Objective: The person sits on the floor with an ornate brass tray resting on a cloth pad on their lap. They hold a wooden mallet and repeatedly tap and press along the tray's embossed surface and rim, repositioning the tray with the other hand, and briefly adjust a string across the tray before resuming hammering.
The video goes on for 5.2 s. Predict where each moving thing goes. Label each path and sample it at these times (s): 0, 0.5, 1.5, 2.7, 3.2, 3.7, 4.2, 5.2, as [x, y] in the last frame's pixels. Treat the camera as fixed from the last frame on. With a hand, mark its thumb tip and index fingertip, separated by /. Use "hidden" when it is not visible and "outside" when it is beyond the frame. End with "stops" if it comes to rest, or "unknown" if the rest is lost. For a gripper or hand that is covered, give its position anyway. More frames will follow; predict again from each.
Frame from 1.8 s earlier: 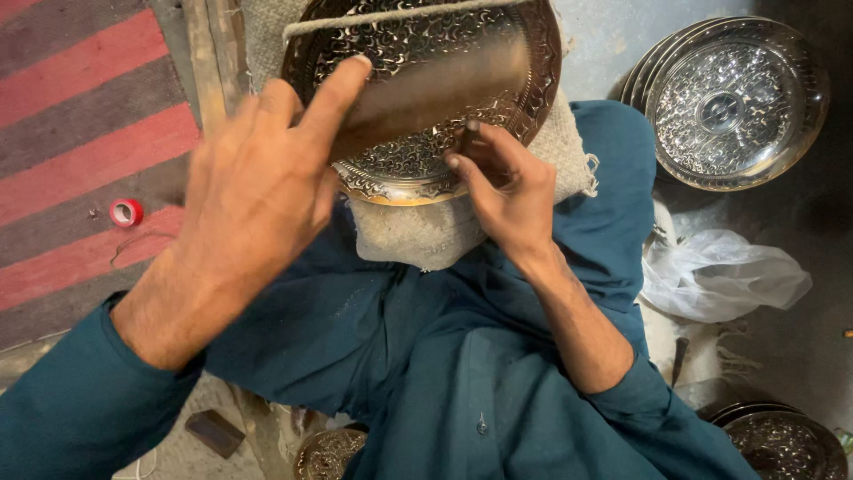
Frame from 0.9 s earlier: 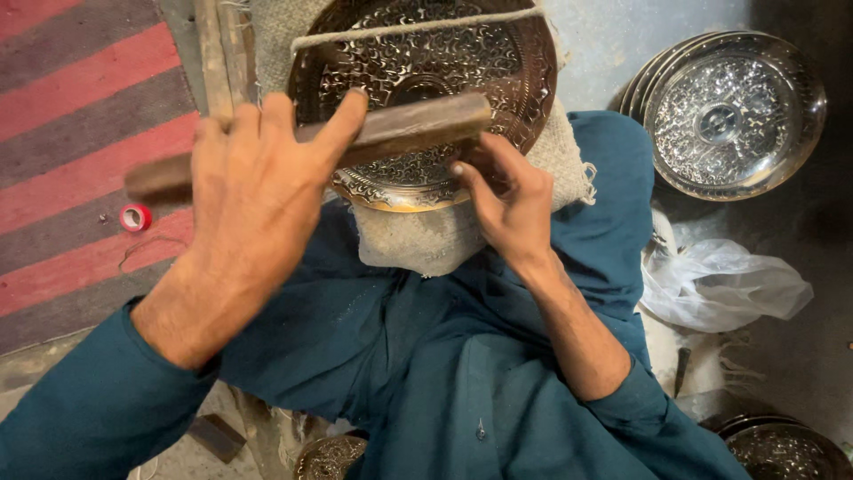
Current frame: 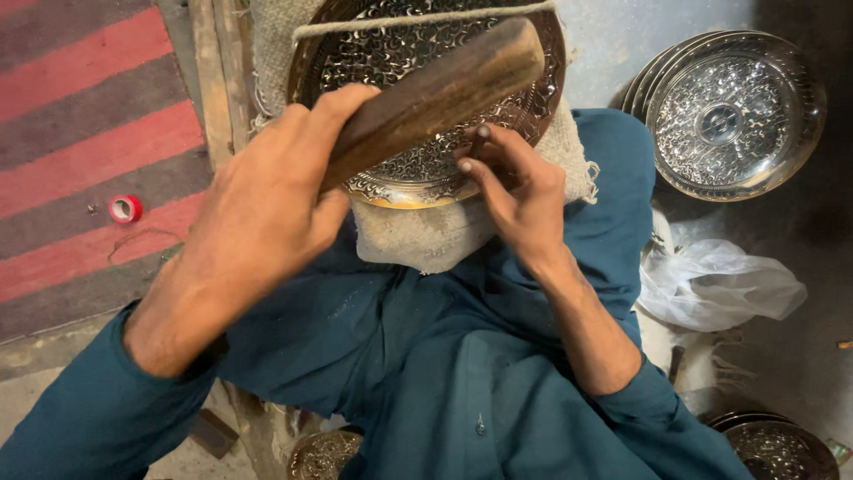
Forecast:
wooden mallet stick: [367, 133] [355, 131] [317, 145] [311, 146] [367, 112] [330, 150] [354, 135] [313, 153]
left hand: [335, 187]/[360, 86] [331, 177]/[363, 78] [310, 139]/[365, 75] [291, 157]/[341, 81] [341, 175]/[342, 60] [312, 157]/[370, 79] [316, 149]/[356, 75] [299, 149]/[343, 81]
right hand: [464, 158]/[471, 122] [466, 157]/[480, 120] [467, 159]/[472, 126] [476, 149]/[485, 111] [470, 158]/[481, 123] [466, 158]/[475, 128] [468, 156]/[479, 120] [473, 150]/[483, 113]

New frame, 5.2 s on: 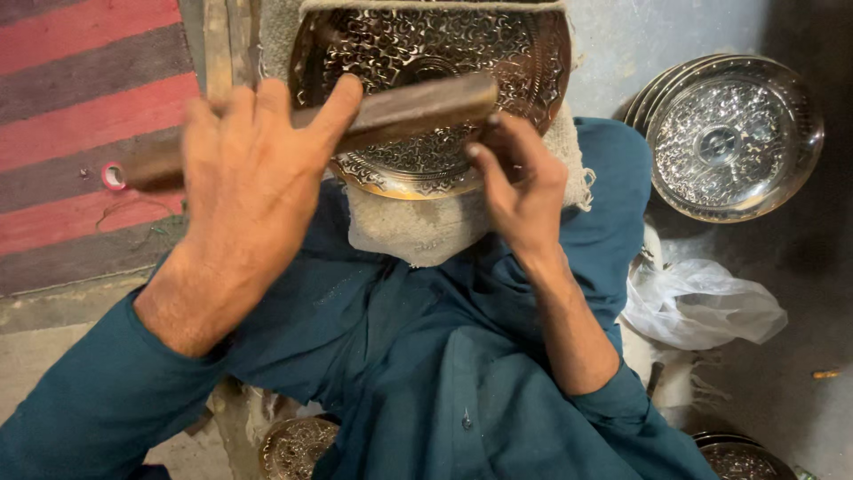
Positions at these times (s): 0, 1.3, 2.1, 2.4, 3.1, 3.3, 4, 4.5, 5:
wooden mallet stick: [312, 133] [359, 122] [345, 129] [363, 97] [368, 105] [357, 128] [344, 142] [354, 127] [364, 111]
left hand: [298, 128]/[349, 64] [314, 158]/[354, 73] [315, 141]/[356, 61] [325, 147]/[351, 46] [344, 169]/[354, 68] [325, 158]/[370, 68] [315, 146]/[363, 75] [312, 146]/[356, 77] [325, 161]/[348, 62]

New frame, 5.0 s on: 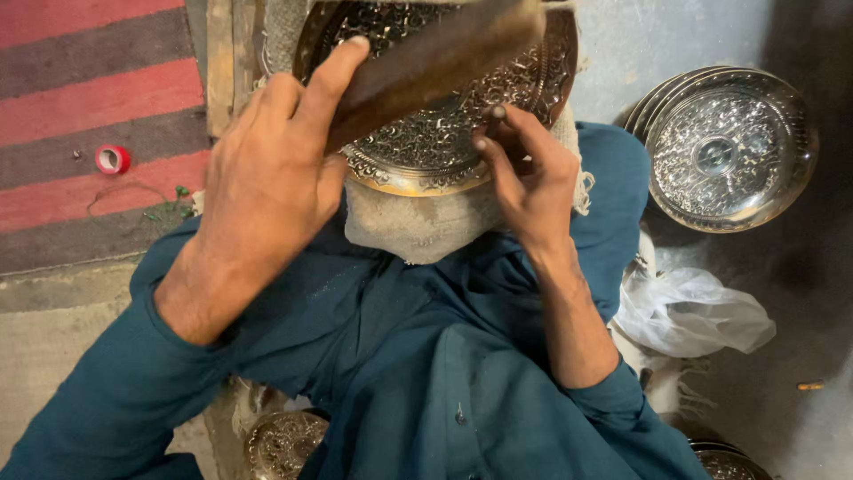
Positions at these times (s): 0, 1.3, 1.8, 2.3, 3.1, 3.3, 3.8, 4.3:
wooden mallet stick: [367, 104] [360, 127] [354, 133] [358, 114] [365, 101] [345, 126] [367, 116] [352, 133]
small metal chisel: [493, 124] [496, 123] [498, 128] [493, 125] [490, 125] [512, 121] [508, 120] [503, 126]
left hand: [325, 153]/[352, 53] [323, 153]/[372, 72] [309, 135]/[365, 74] [311, 144]/[355, 63] [332, 158]/[350, 52] [317, 166]/[341, 72] [331, 161]/[358, 66] [320, 145]/[377, 71]
right hand: [485, 140]/[497, 107] [485, 140]/[502, 105] [486, 140]/[500, 106] [487, 143]/[496, 106] [486, 140]/[494, 109] [499, 133]/[512, 96] stops

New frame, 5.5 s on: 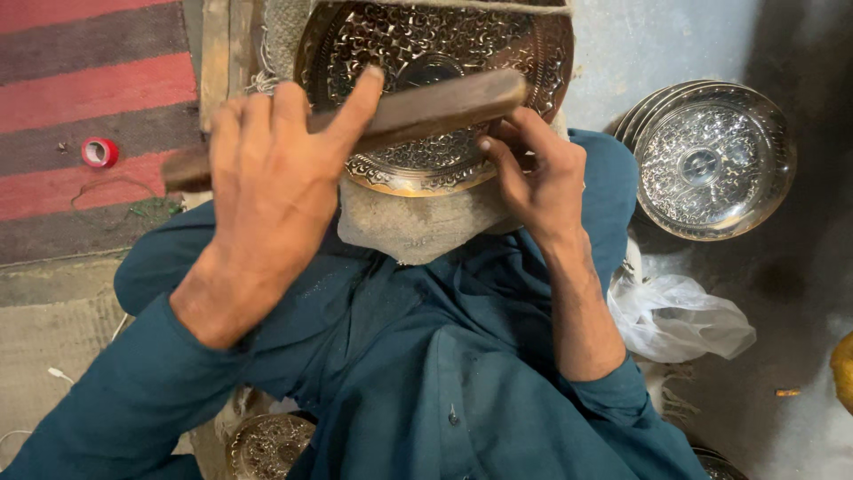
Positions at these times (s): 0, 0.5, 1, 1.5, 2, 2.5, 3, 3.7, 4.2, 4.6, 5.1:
wooden mallet stick: [346, 129] [333, 120] [371, 127] [357, 137] [377, 117] [352, 138] [372, 120] [359, 83] [331, 297] [365, 334] [365, 334]
small metal chisel: [496, 131] [496, 127] [503, 120] [500, 127] [500, 118] [498, 127] [496, 120] [494, 117] [655, 140] [629, 89] [615, 24]
left hand: [310, 133]/[378, 64] [307, 116]/[365, 57] [347, 185]/[361, 84] [323, 156]/[374, 77] [340, 172]/[357, 77] [314, 143]/[374, 71] [332, 164]/[352, 76] [304, 133]/[357, 63] [323, 324]/[337, 265] [329, 260]/[325, 235] [314, 64]/[305, 54]
right hand: [486, 140]/[495, 116] [486, 137]/[497, 112] [495, 136]/[506, 95] [489, 139]/[503, 95] [487, 134]/[504, 96] [489, 138]/[496, 95] [492, 137]/[499, 98] [489, 133]/[495, 97] [639, 143]/[656, 131] [592, 83]/[601, 47] [568, 11]/outside

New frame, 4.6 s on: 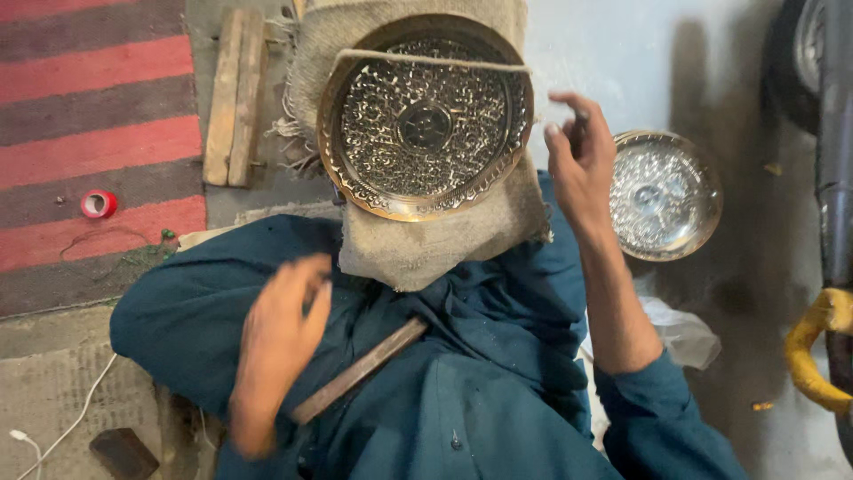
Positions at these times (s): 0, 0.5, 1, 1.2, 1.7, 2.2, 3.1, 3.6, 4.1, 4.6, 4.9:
wooden mallet stick: [360, 371] [360, 371] [360, 371] [360, 371] [360, 371] [360, 371] [365, 357] [314, 273] [381, 140] [338, 147] [371, 141]
small metal chisel: [580, 133] [562, 83] [593, 126] [628, 93] [604, 249] [594, 226] [464, 182] [456, 185] [455, 183] [448, 193] [454, 184]
left hand: [326, 292]/[322, 268] [321, 115]/[314, 106] [245, 168]/[248, 167] [256, 165]/[260, 162] [251, 151]/[254, 139] [339, 70]/[324, 82] [374, 374]/[369, 345] [326, 291]/[324, 226] [340, 173]/[397, 94] [337, 153]/[395, 109] [341, 170]/[390, 104]
right hand: [550, 130]/[554, 102] [525, 75]/[517, 61] [551, 109]/[606, 56] [562, 82]/[624, 29] [590, 227]/[600, 247] [579, 232]/[584, 220] [449, 196]/[457, 177] [443, 198]/[458, 172] [441, 191]/[456, 163] [443, 194]/[455, 175] [444, 194]/[456, 171]

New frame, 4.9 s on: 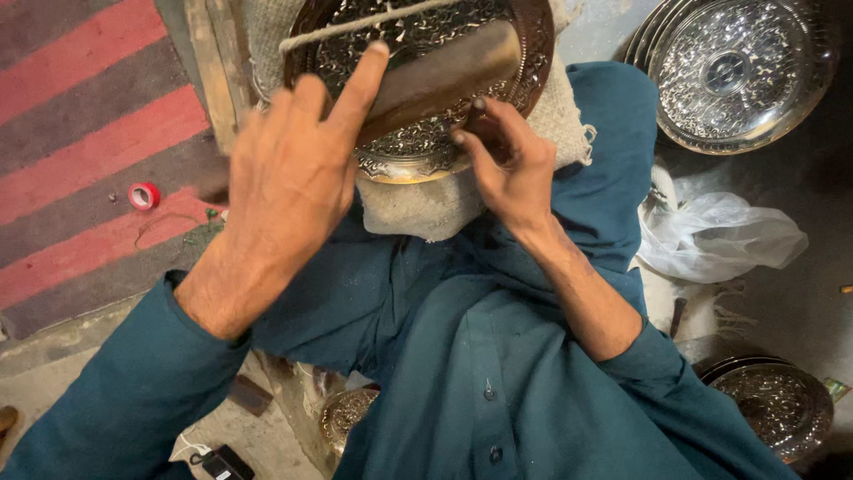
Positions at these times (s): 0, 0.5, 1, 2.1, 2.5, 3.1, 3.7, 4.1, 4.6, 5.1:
wooden mallet stick: [363, 117] [331, 126] [334, 132] [361, 156] [336, 151] [328, 151] [322, 151] [328, 150] [327, 148] [354, 128]
left hand: [342, 146]/[375, 58] [335, 122]/[387, 57] [324, 129]/[381, 61] [355, 197]/[362, 100] [320, 158]/[363, 83] [326, 144]/[366, 73] [324, 135]/[359, 65] [319, 145]/[360, 74] [309, 142]/[359, 61] [341, 160]/[354, 63]
right hand: [463, 131]/[473, 101] [462, 134]/[468, 107] [463, 133]/[470, 103] [469, 127]/[474, 89] [466, 124]/[476, 88] [462, 127]/[466, 93] [463, 124]/[469, 88] [465, 127]/[466, 96] [468, 124]/[472, 91] [472, 122]/[480, 85]

